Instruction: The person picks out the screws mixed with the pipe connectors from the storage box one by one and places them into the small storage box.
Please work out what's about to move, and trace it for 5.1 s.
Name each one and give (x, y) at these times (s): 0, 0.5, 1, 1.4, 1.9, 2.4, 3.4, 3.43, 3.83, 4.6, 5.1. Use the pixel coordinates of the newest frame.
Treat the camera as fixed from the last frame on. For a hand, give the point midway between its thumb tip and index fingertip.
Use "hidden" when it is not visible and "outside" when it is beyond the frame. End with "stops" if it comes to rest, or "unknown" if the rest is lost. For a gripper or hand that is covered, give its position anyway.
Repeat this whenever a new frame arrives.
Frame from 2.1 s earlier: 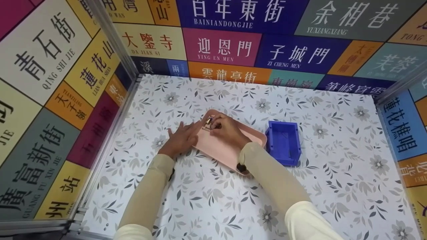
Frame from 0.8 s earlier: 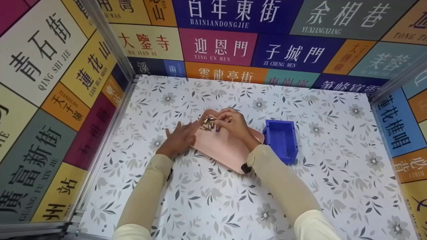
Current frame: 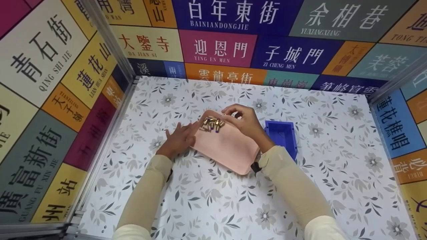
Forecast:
small dark screw: (222, 113) (235, 111) (259, 110) (272, 115) (279, 121) (281, 125) hidden hidden hidden hidden hidden
right hand: (228, 113) (243, 113) (265, 111) (278, 115) (284, 120) (286, 124) (286, 125) (286, 125) (286, 125) (284, 124) (274, 122)

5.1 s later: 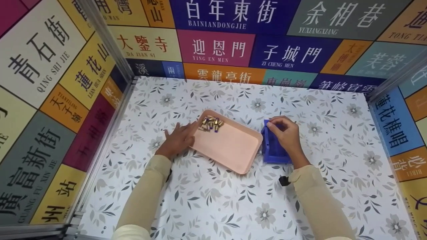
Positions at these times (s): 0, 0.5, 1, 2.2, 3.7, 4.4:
right hand: (273, 121) (255, 119) (240, 116) (217, 114) (213, 127) (212, 127)

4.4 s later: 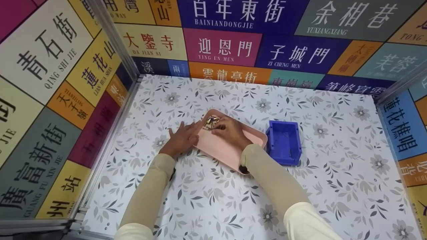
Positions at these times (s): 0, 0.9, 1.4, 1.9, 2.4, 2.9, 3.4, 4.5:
small dark screw: hidden (217, 124) (223, 121) (232, 118) (242, 120) (257, 119) (273, 121) (284, 125)
right hand: (217, 127) (222, 122) (228, 119) (237, 117) (248, 116) (263, 116) (279, 118) (290, 122)

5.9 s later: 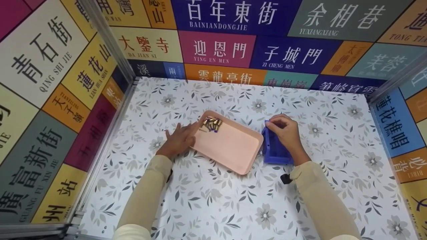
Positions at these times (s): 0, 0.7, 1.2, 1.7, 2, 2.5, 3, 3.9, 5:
small dark screw: hidden hidden hidden hidden hidden hidden hidden (208, 126) (222, 117)
right hand: (271, 120) (242, 117) (229, 116) (217, 119) (212, 121) (210, 125) (210, 125) (212, 126) (228, 118)

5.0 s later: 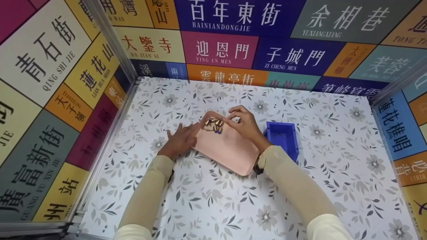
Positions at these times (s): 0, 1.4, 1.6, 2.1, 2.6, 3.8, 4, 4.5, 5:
small dark screw: (223, 118) (264, 120) (272, 121) (286, 124) (286, 127) hidden hidden hidden hidden
right hand: (230, 118) (270, 119) (278, 120) (290, 124) (291, 125) (285, 124) (277, 122) (257, 118) (240, 115)

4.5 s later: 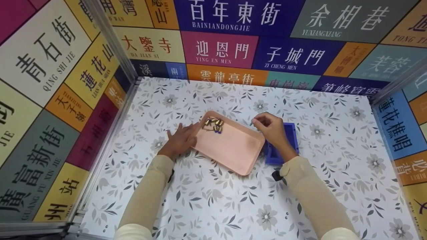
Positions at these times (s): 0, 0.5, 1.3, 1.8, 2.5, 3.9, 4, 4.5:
right hand: (257, 117) (240, 115) (222, 117) (216, 122) (212, 125) (214, 126) (214, 125) (218, 123)

